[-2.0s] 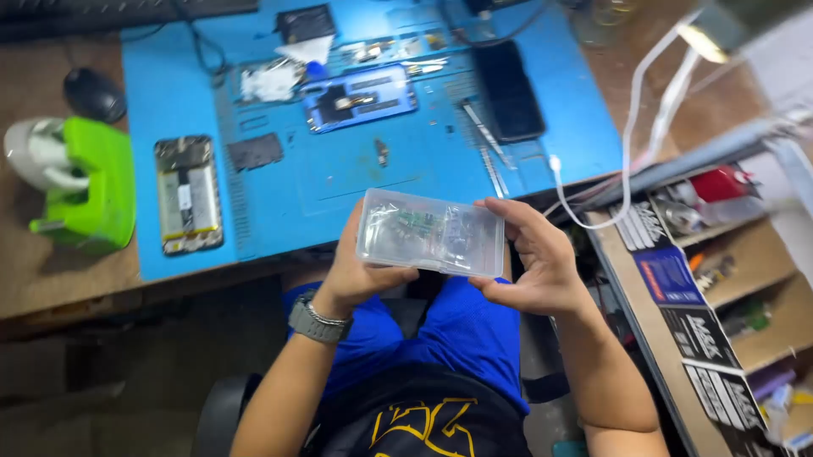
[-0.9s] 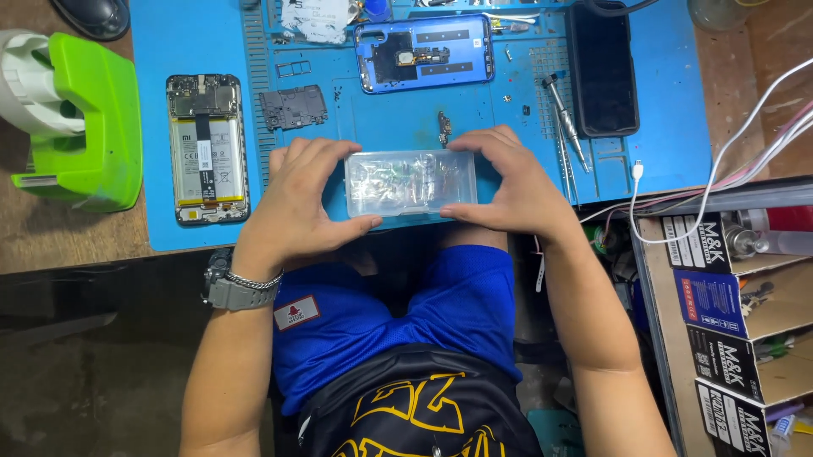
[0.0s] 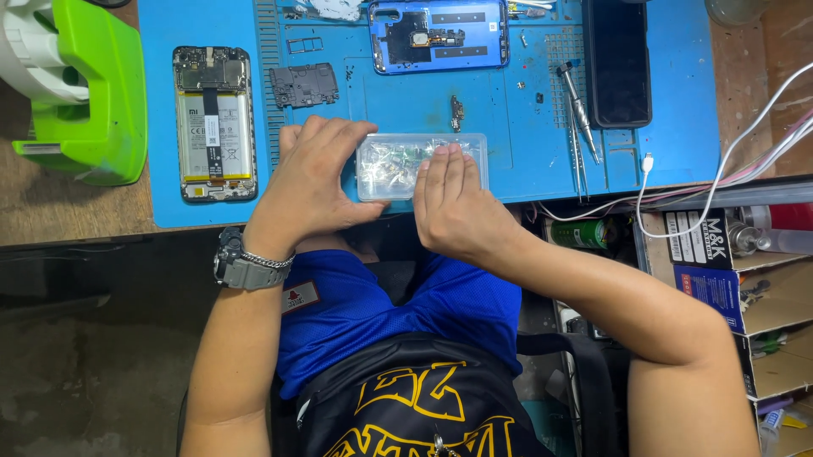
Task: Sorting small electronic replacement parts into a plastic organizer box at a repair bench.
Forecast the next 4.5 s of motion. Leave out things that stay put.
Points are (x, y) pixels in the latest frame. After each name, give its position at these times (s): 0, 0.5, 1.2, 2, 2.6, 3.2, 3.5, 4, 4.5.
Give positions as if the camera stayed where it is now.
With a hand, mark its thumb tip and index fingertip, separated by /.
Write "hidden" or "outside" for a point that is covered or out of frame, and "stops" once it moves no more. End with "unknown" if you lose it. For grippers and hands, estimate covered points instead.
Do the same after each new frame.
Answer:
clear plastic hinged box: (419, 168) (425, 166) (425, 168) (421, 167) (397, 171) (345, 169) (333, 166) stops
left hand: (390, 212)/(376, 131) (381, 210)/(373, 125) (389, 205)/(335, 83) (384, 207)/(359, 109) (350, 207)/(332, 104) (289, 152)/(337, 92) (285, 147)/(328, 102) (306, 149)/(324, 133) (339, 165)/(334, 122)
right hand: (426, 194)/(427, 163) (467, 197)/(459, 151) (487, 109)/(477, 101) (475, 162)/(468, 126) (448, 215)/(454, 145) (384, 239)/(389, 218) (372, 261)/(368, 235) (437, 243)/(438, 230) (446, 210)/(447, 184)

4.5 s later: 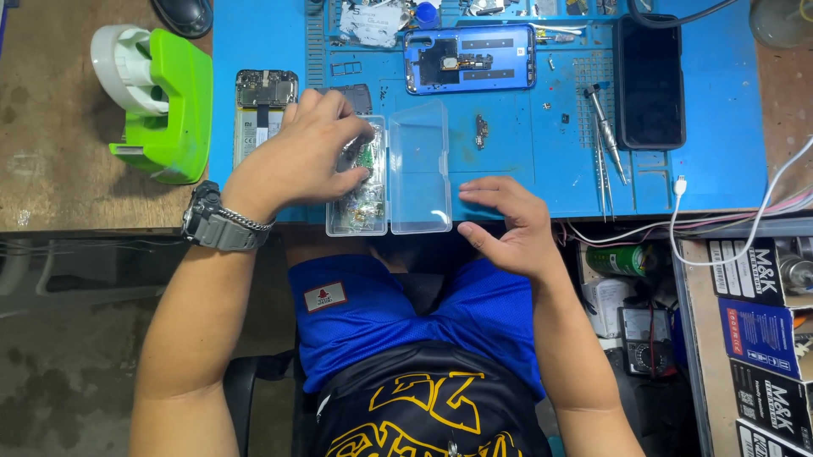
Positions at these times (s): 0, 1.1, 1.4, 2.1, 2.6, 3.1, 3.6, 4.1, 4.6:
small clear plastic bag: hidden hidden (358, 184) (518, 158) (549, 169) stops
small blue-marked bag with green circuit board: hidden hidden (355, 209) (363, 203) (367, 200) (361, 213) (414, 205) (498, 180) (465, 186)
left hand: (366, 176)/(363, 138) (351, 213)/(350, 206) (345, 167)/(354, 174) (376, 203)/(363, 192) (369, 220)/(348, 220) (341, 207)/(351, 205) (386, 194)/(399, 191) (337, 214)/(336, 207) (374, 225)/(339, 198)
right hand: (460, 221)/(462, 197) (468, 214)/(470, 196) (481, 189)/(480, 175) (521, 158)/(520, 156) (562, 166)/(584, 139) (449, 208)/(447, 187) (429, 200)/(426, 194) (520, 180)/(524, 176) (488, 189)/(495, 166)

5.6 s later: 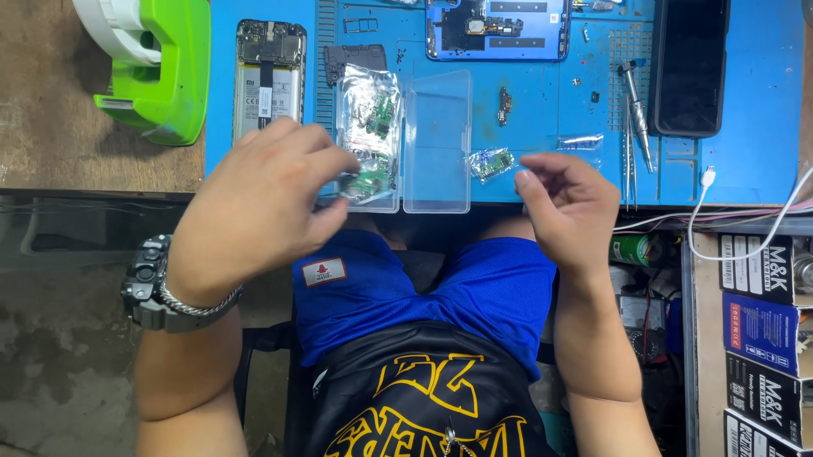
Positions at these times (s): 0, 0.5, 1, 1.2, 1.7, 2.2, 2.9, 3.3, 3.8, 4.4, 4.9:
small bag with green circuit board: (366, 182) (492, 158) stops
larger clear bag with dark green circuit board: (377, 112) (377, 112) (373, 114) (373, 114) (399, 134) (453, 191) (547, 160) stops
blue-labeled bag with dark circuit board: hidden hidden hidden hidden hidden hidden hidden (377, 113) (370, 104) (460, 163) (476, 160)
red-striped zip bag with black circuit board: hidden hidden hidden hidden hidden hidden hidden (380, 108) (385, 103) (452, 147) (449, 135)
left hand: (346, 201)/(350, 170) (423, 181)/(436, 119) (355, 127)/(344, 83) (343, 118)/(339, 68) (358, 105)/(375, 90) (425, 155)/(439, 130) (360, 159)/(358, 117) (360, 133)/(359, 126) (337, 102)/(348, 99) (425, 146)/(437, 140) (429, 148)/(428, 131)
right hand: (522, 171)/(523, 160) (516, 162)/(524, 154) (516, 167)/(515, 165) (523, 164)/(522, 160) (509, 165)/(512, 152) (474, 187)/(466, 181) (558, 165)/(593, 127) (560, 165)/(581, 136) (546, 163)/(550, 149) (479, 163)/(477, 156) (480, 173)/(482, 163)

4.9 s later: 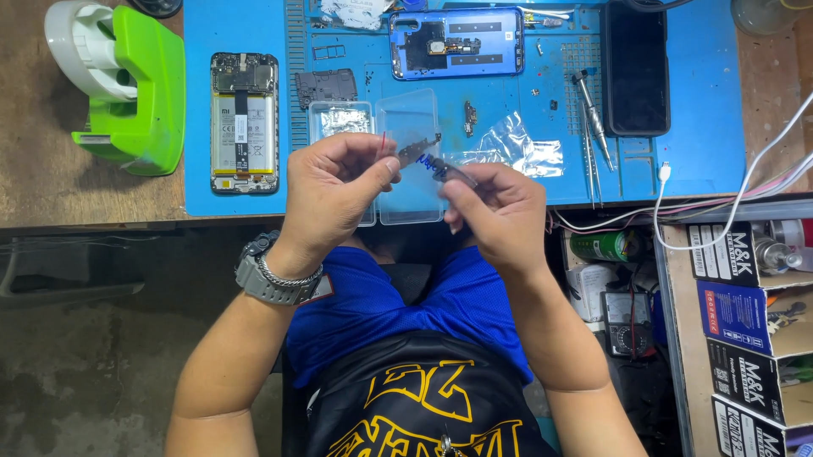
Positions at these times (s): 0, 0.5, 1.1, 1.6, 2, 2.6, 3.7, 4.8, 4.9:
blue-labeled bag with dark circuit board: (443, 170) (519, 146) (515, 144) hidden hidden hidden hidden hidden hidden
red-striped zip bag with black circuit board: (414, 149) (406, 151) (432, 173) (509, 147) (508, 148) (508, 148) hidden hidden hidden
bag with orange-dotted circuit board: hidden hidden hidden hidden (350, 165) (409, 169) (515, 152) hidden hidden
clear bag with dark circuit board: hidden hidden hidden hidden hidden hidden (344, 140) (502, 148) (525, 138)
left hand: (398, 161)/(396, 146) (382, 152)/(384, 141) (412, 172)/(417, 160) (335, 184)/(338, 153) (347, 178)/(353, 161) (406, 181)/(411, 160) (332, 158)/(331, 153) (362, 152)/(373, 138) (325, 153)/(333, 135)
right hand: (449, 182)/(451, 172) (547, 155)/(542, 165) (460, 174)/(459, 164) (539, 152)/(547, 137) (534, 153)/(544, 133) (443, 191)/(436, 178) (549, 151)/(559, 129) (518, 151)/(513, 149) (552, 141)/(555, 132)

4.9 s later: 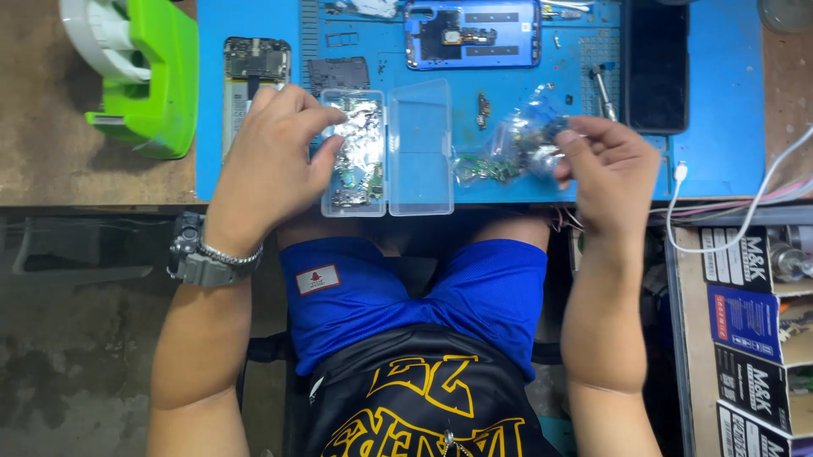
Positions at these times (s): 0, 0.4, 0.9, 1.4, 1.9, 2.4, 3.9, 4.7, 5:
clear bag with dark circuit board: (539, 131) (524, 139) (524, 139) hidden hidden hidden hidden hidden hidden
blue-lettered bag with green circuit board: hidden (360, 126) (361, 126) (411, 167) (456, 164) (530, 134) hidden hidden hidden
clear bag with narrow green circuit board: hidden hidden hidden hidden hidden (355, 133) (464, 144) (544, 135) (544, 135)
left hand: (336, 139)/(344, 121) (356, 167)/(348, 148) (351, 159)/(348, 161) (375, 114)/(366, 114) (405, 124)/(399, 129) (348, 167)/(353, 129) (442, 138)/(449, 135) (357, 148)/(335, 136) (365, 156)/(339, 139)
right hand: (566, 134)/(570, 125) (555, 143)/(559, 133) (561, 138)/(569, 125) (473, 184)/(459, 164) (475, 178)/(463, 193) (552, 141)/(560, 128) (490, 146)/(477, 154) (576, 138)/(593, 131) (573, 136)/(591, 126)

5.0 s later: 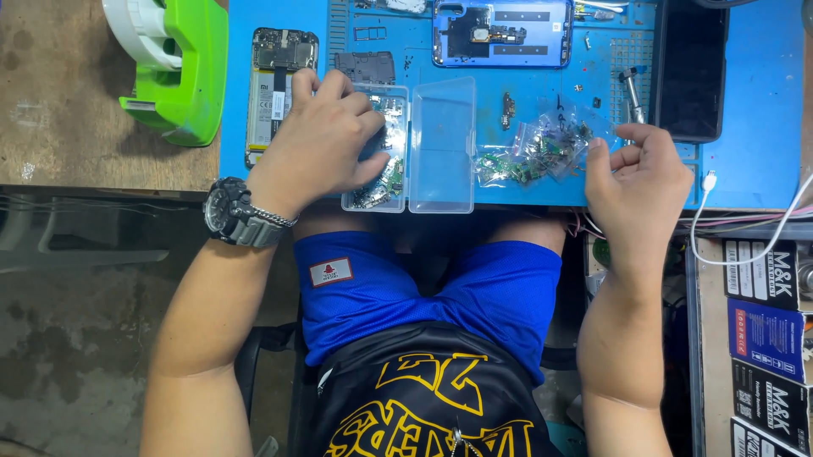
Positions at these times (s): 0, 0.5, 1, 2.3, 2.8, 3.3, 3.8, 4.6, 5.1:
marked clear bag with green circuit board: (384, 127) (376, 114) (479, 169) (478, 173) (577, 138) hidden hidden hidden hidden
left hand: (387, 153)/(362, 135) (363, 104)/(366, 100) (446, 164)/(462, 163) (457, 177)/(462, 158) (353, 136)/(356, 112) (375, 122)/(370, 112) (369, 119)/(370, 111) (372, 163)/(348, 129) (384, 170)/(358, 127)
right hand: (599, 141)/(618, 132) (596, 146)/(610, 136) (501, 179)/(487, 186) (492, 176)/(501, 153) (601, 140)/(597, 131) (597, 139)/(607, 117) (569, 151)/(580, 132) (602, 155)/(602, 148) (601, 155)/(598, 155)

